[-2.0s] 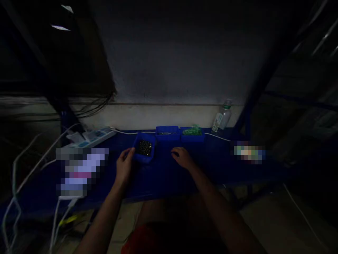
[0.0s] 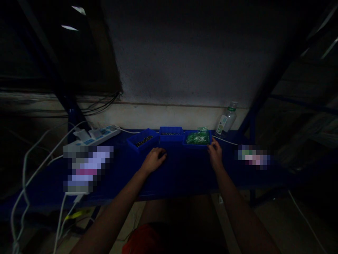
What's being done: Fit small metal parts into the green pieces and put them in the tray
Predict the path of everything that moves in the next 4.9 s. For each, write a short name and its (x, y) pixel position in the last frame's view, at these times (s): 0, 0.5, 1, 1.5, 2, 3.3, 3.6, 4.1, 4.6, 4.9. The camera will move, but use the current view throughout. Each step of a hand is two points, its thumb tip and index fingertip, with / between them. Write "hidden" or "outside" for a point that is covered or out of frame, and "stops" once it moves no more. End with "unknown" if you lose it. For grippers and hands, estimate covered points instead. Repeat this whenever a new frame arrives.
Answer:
blue plastic tray: hidden (197, 141) (190, 143) (194, 139) (202, 135) (195, 137) stops
pile of green plastic bags: hidden (191, 143) (177, 150) stops
left hand: (166, 155)/(167, 153) (172, 167)/(168, 151) (172, 168)/(166, 145) (173, 170)/(166, 145) (172, 169)/(168, 147) (173, 166)/(175, 162) (173, 162)/(173, 162) (171, 167)/(169, 174) stops

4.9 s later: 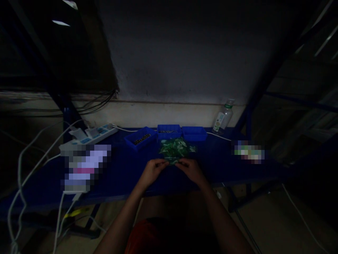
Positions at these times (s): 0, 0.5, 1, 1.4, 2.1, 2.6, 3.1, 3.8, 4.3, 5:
small green plastic bag: (192, 149) (192, 149) (192, 149) (192, 149) (192, 149) (192, 149) (192, 149) (184, 151) (169, 163) (170, 161)
left hand: (169, 163)/(168, 169) (170, 166)/(171, 159) (171, 168)/(174, 168) (169, 166)/(169, 167) (166, 162)/(170, 163) (167, 162)/(166, 153) (168, 165)/(171, 163) (169, 164)/(172, 162) (167, 164)/(167, 163) (164, 161)/(168, 158)
right hand: (177, 164)/(178, 167) (178, 166)/(179, 164) (174, 171)/(174, 167) (177, 167)/(178, 171) (181, 162)/(175, 161) (184, 156)/(184, 153) (194, 141)/(193, 136) (192, 151)/(189, 151) (175, 165)/(172, 164) (179, 161)/(175, 161)

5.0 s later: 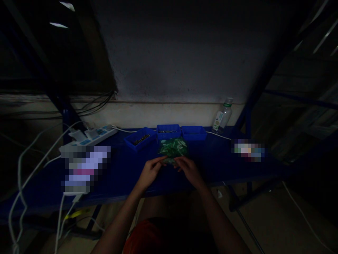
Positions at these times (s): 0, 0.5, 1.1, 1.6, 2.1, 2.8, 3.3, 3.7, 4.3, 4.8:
small green plastic bag: (170, 161) (172, 160) (170, 162) (171, 164) (169, 161) (192, 131) stops
small green plastic bag: hidden hidden hidden hidden hidden hidden (182, 143) (171, 165) (169, 161) (169, 164)
left hand: (163, 162)/(167, 158) (167, 163)/(166, 154) (170, 169)/(174, 167) (167, 164)/(168, 164) (165, 163)/(166, 161) (166, 166)/(169, 161) (167, 166)/(170, 164) (166, 164)/(169, 165) (165, 165)/(165, 167) (166, 162)/(166, 157)
right hand: (179, 161)/(175, 161) (178, 163)/(181, 162) (174, 168)/(171, 162) (176, 164)/(174, 162) (179, 161)/(174, 162) (194, 131)/(193, 129) (185, 141)/(185, 143) (173, 164)/(172, 165) (175, 162)/(174, 162) (177, 161)/(173, 162)

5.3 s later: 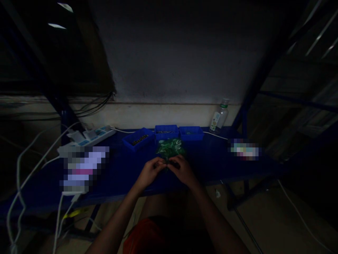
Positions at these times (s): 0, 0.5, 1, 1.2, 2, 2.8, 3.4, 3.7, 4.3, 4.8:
small green plastic bag: hidden hidden hidden hidden hidden hidden hidden (178, 148) (180, 144) (167, 160)
left hand: (166, 165)/(166, 166) (164, 162)/(165, 158) (165, 164)/(162, 164) (165, 164)/(162, 163) (164, 161)/(164, 165) (163, 163)/(167, 161) (164, 164)/(167, 163) (164, 164)/(167, 163) (164, 164)/(167, 162) (164, 163)/(164, 165)
right hand: (170, 165)/(169, 161) (171, 165)/(168, 164) (175, 160)/(171, 161) (177, 157)/(172, 160) (173, 165)/(173, 156) (181, 139)/(181, 137) (184, 150)/(183, 151) (180, 148)/(182, 150) (184, 144)/(185, 140) (171, 161)/(171, 153)

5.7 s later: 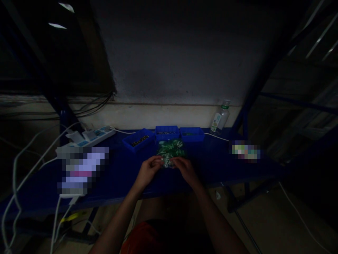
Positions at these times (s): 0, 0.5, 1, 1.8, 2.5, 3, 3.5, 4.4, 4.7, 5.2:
small green plastic bag: (167, 162) (183, 145) hidden hidden hidden hidden hidden hidden hidden hidden
small green plastic bag: hidden hidden (179, 149) (167, 159) (167, 161) (166, 160) (165, 159) (180, 144) (189, 132) hidden
left hand: (163, 163)/(163, 158) (163, 164)/(165, 160) (165, 166)/(168, 164) (165, 164)/(166, 163) (164, 163)/(164, 167) (162, 162)/(161, 166) (162, 161)/(162, 161) (162, 163)/(164, 160) (163, 165)/(166, 162) (164, 165)/(167, 163)
right hand: (174, 162)/(170, 160) (188, 146)/(186, 142) (182, 149)/(182, 145) (172, 161)/(170, 160) (172, 162)/(173, 163) (172, 162)/(172, 162) (172, 162)/(173, 163) (186, 144)/(185, 141) (193, 131)/(193, 127) (183, 152)/(186, 145)

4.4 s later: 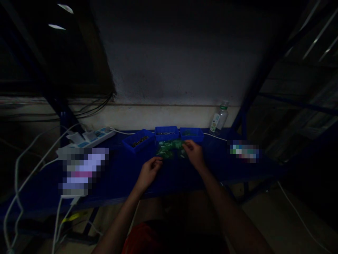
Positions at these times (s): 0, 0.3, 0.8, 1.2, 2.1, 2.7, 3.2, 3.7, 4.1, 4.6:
small green plastic bag: (180, 144) (188, 133) hidden hidden hidden hidden hidden hidden hidden hidden
small green plastic bag: (183, 152) (183, 152) (186, 148) (169, 165) (169, 165) (168, 163) (168, 166) (171, 166) (170, 163) (169, 164)
left hand: (162, 164)/(163, 160) (163, 165)/(166, 162) (164, 165)/(167, 164) (166, 166)/(166, 167) (164, 164)/(164, 155) (167, 167)/(169, 167) (169, 170)/(169, 165) (166, 165)/(166, 159) (164, 163)/(164, 164) (164, 164)/(164, 159)
right hand: (185, 144)/(184, 141) (193, 131)/(193, 127) (183, 153)/(186, 145) (169, 166)/(168, 164) (174, 165)/(174, 155) (170, 168)/(169, 163) (168, 172)/(168, 169) (175, 163)/(175, 167) (176, 162)/(174, 163) (176, 163)/(173, 160)

